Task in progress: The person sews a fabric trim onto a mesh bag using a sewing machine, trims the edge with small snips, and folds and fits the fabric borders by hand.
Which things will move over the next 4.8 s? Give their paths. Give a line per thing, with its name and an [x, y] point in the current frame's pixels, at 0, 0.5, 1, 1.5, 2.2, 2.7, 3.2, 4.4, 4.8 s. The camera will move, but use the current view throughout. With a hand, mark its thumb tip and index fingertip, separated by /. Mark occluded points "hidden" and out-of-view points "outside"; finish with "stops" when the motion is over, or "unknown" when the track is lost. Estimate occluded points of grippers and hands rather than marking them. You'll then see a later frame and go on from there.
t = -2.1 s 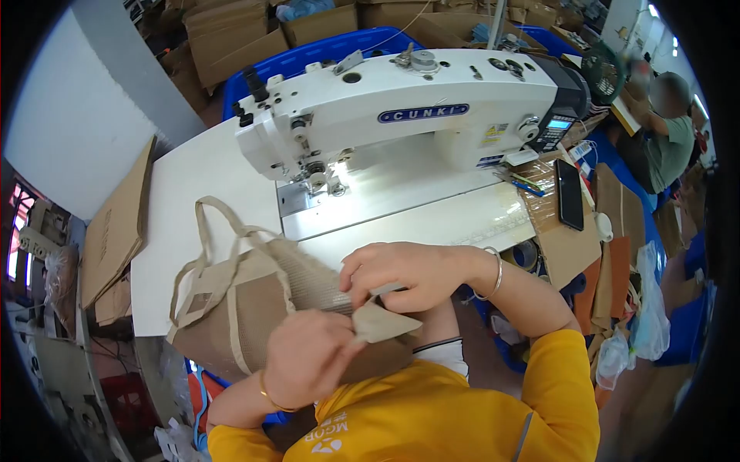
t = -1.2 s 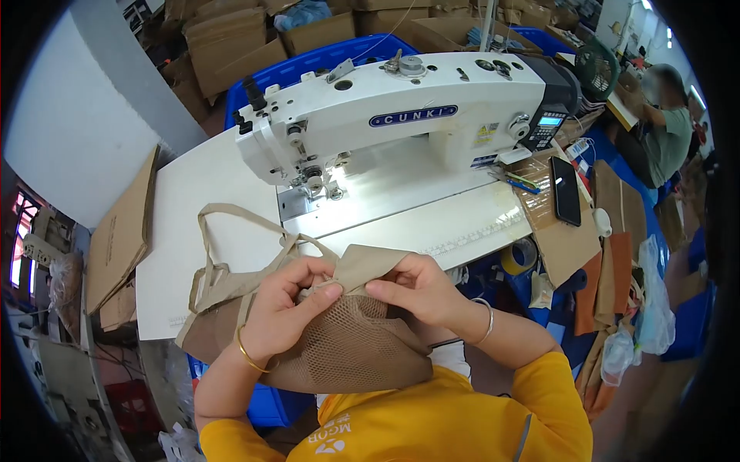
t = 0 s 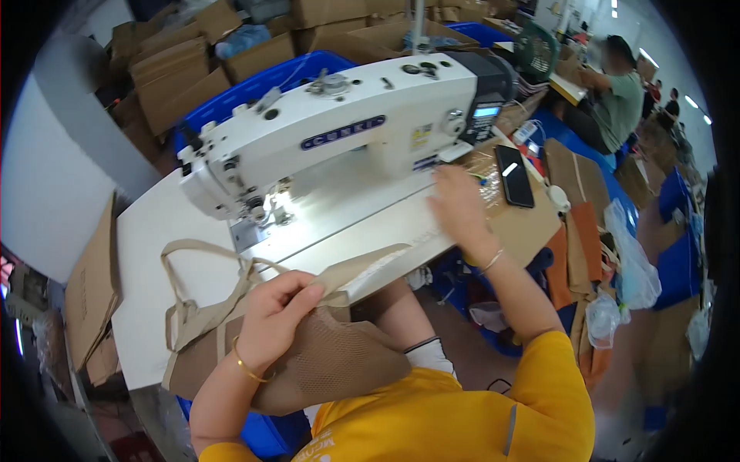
brown mesh bag with beige handles: [303, 352] [289, 348] [277, 361] [271, 375] [278, 369] [280, 370] [284, 364] [343, 356] [345, 359]
small thread snips: [479, 180] [451, 179] [339, 295] [328, 313] [359, 288] [368, 304] [371, 294] [377, 304] [380, 305]
beige fabric trim strip: [358, 267] [350, 264] [322, 269] [307, 294] [334, 271] [363, 280] [366, 267] [375, 271] [377, 272]
left hand: [318, 288]/[323, 292] [323, 278]/[330, 287] [291, 293]/[303, 300] [281, 318]/[287, 329] [294, 311]/[305, 315] [308, 312]/[311, 312] [311, 307]/[313, 313] [313, 312]/[314, 309] [317, 314]/[317, 310]
right hand: [431, 201]/[434, 179] [447, 194]/[447, 193] [320, 312]/[302, 302] [306, 334]/[291, 324] [325, 319]/[305, 301] [330, 306]/[330, 294] [332, 294]/[324, 289] [327, 305]/[320, 292] [333, 302]/[330, 296]

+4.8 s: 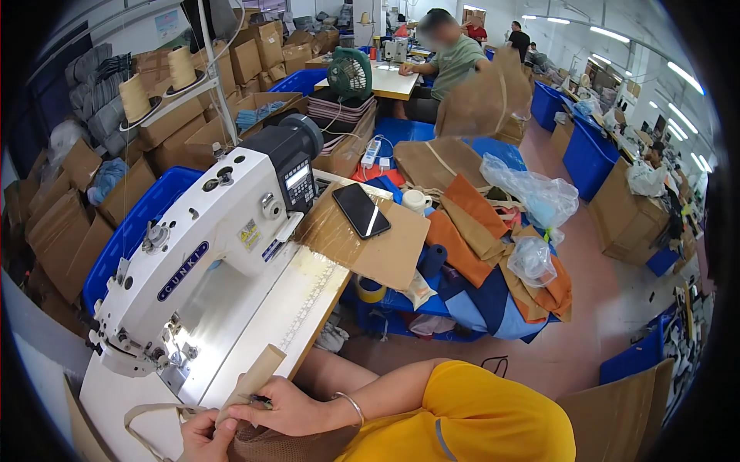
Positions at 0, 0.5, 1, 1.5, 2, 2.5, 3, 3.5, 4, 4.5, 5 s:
brown mesh bag with beige handles: [275, 446] [273, 445] [239, 456] [265, 415] [255, 398] [255, 402] [253, 411] [253, 413] [251, 415] [255, 416] [256, 418]
small thread snips: [259, 401] [264, 397] [254, 388] [257, 340] [261, 349] stops
beige fabric trim strip: [258, 372] [262, 369] [229, 371] [249, 364] [251, 351] [251, 357] [250, 361] stops
left hand: [234, 422]/[236, 419] [245, 419]/[247, 415] [224, 395]/[226, 393] [244, 380]/[249, 385] [243, 375]/[250, 379] [245, 379]/[251, 384] [245, 379]/[250, 379] [246, 379]/[251, 380] [247, 380]/[250, 380] stops
right hand: [234, 410]/[235, 406] [244, 409]/[238, 400] [260, 389]/[264, 405] [253, 350]/[259, 339] [258, 357]/[259, 337] stops

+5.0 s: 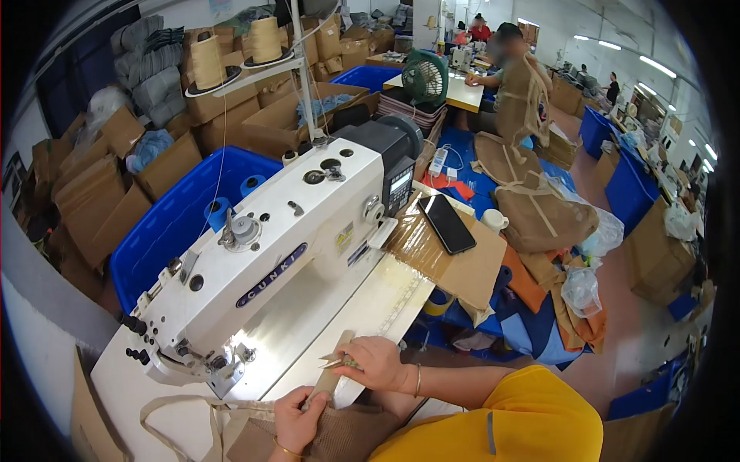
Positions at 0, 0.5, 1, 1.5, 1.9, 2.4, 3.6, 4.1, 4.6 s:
brown mesh bag with beige handles: [324, 434] [311, 448] [291, 457] [297, 457] outside [288, 460] [317, 441] [313, 449] outside
small thread snips: [341, 360] [340, 360] [341, 359] [353, 356] [335, 399] [330, 401] [347, 401] stops
right hand: [336, 370]/[341, 349] [334, 368]/[340, 350] [334, 368]/[340, 352] [342, 372]/[344, 361] [344, 404]/[350, 414] [331, 404]/[339, 406] stops

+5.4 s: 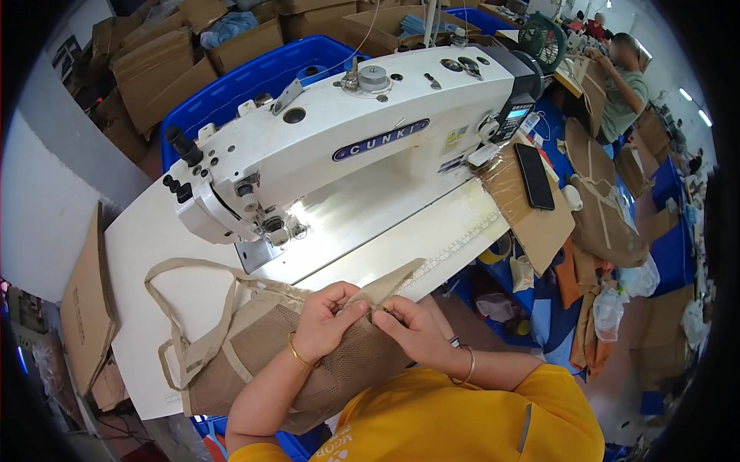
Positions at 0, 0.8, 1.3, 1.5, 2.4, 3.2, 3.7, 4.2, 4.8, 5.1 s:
brown mesh bag with beige handles: [308, 365] [303, 365] [316, 362] [318, 366] [306, 370] [330, 389] [328, 456] outside [276, 400] [267, 401]
small thread snips: [391, 313] [378, 315] [373, 317] [372, 316] [422, 265] [512, 204] stops
beige fabric trim strip: [391, 283] [390, 283] [395, 283] [396, 283] [379, 267] [425, 314] hidden hidden hidden hidden
left hand: [365, 303]/[366, 301] [365, 306]/[368, 306] [364, 304]/[364, 307] [367, 306]/[368, 307] [366, 304]/[367, 308] [372, 353]/[344, 340] outside [129, 461]/[96, 434] [283, 323]/[275, 316] [288, 325]/[274, 319]
right hand: [376, 317]/[377, 324] [376, 315]/[377, 324] [376, 313]/[371, 318] [375, 313]/[366, 314] [422, 269]/[423, 269] [434, 329]/[441, 306] [349, 434]/[318, 443] [203, 453]/[209, 435] [315, 281]/[302, 266] [287, 240]/[280, 230]

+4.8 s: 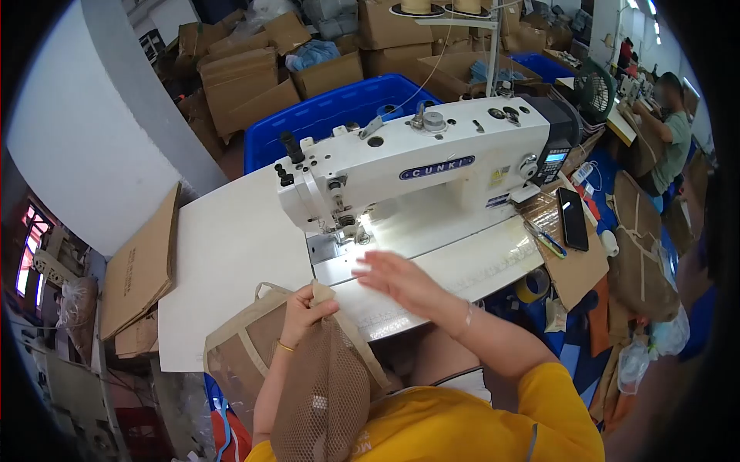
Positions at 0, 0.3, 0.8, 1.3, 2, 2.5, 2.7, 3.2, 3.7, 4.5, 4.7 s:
brown mesh bag with beige handles: [306, 370] [298, 368] [323, 345] [334, 347] [324, 373] [331, 382] [332, 378] [356, 373] [356, 375] [336, 393] [334, 394]
left hand: [334, 304]/[329, 298] [338, 307]/[327, 300] [343, 307]/[321, 297] [348, 312]/[335, 299] [358, 314]/[354, 312] [380, 326]/[379, 317] [380, 326]/[376, 313] [387, 325]/[375, 321] [375, 318]/[374, 320] [369, 312]/[368, 311] [371, 315]/[368, 313]
right hand: [370, 272]/[362, 261] [353, 239]/[348, 232] [355, 260]/[351, 253] [365, 384]/[352, 386] [350, 430]/[324, 418] [395, 333]/[389, 313] [393, 325]/[386, 316] [395, 311]/[393, 310] [388, 323]/[386, 320] [383, 319]/[384, 314] [385, 318]/[386, 315]

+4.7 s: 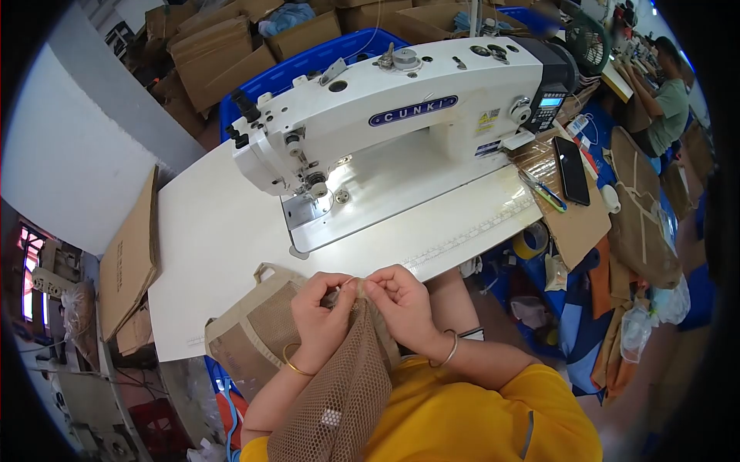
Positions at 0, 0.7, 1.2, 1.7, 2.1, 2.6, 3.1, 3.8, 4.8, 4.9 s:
brown mesh bag with beige handles: [318, 375] [324, 365] [312, 374] [317, 368] [312, 367] [308, 368] [289, 322] [300, 299] stops
left hand: [351, 284]/[348, 281] [348, 278]/[345, 278] [342, 273]/[344, 273] [343, 275]/[346, 276] [338, 273]/[341, 273] [329, 276]/[331, 270] [305, 236]/[305, 233] [317, 223]/[312, 224] stops
right hand: [367, 286]/[369, 283] [359, 284]/[360, 281] [358, 283]/[358, 274] [362, 286]/[352, 270] [363, 284]/[357, 274] [342, 283]/[340, 284] [312, 241]/[317, 245] [342, 239]/[328, 229] stops

